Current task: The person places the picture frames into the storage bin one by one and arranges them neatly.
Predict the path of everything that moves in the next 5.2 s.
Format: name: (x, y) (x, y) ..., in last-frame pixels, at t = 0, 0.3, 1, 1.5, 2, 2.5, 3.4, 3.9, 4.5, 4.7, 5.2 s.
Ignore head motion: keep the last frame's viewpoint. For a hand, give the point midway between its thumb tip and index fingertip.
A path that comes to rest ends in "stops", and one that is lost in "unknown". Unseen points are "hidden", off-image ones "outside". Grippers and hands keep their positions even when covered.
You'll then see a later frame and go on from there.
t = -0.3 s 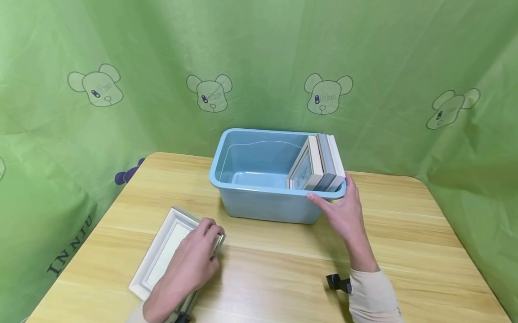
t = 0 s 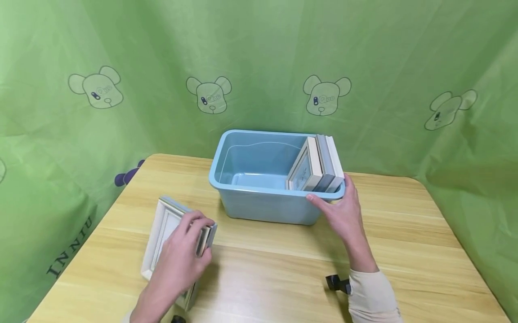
blue-gray picture frame: (176, 251) (186, 233) (197, 178) (211, 152) (240, 127) (259, 131) (295, 151) (299, 157) (300, 162) stops
left hand: (225, 234) (215, 226) (227, 183) (245, 157) (272, 137) (289, 137) (318, 167) (320, 173) (321, 177) (319, 178) (318, 181)

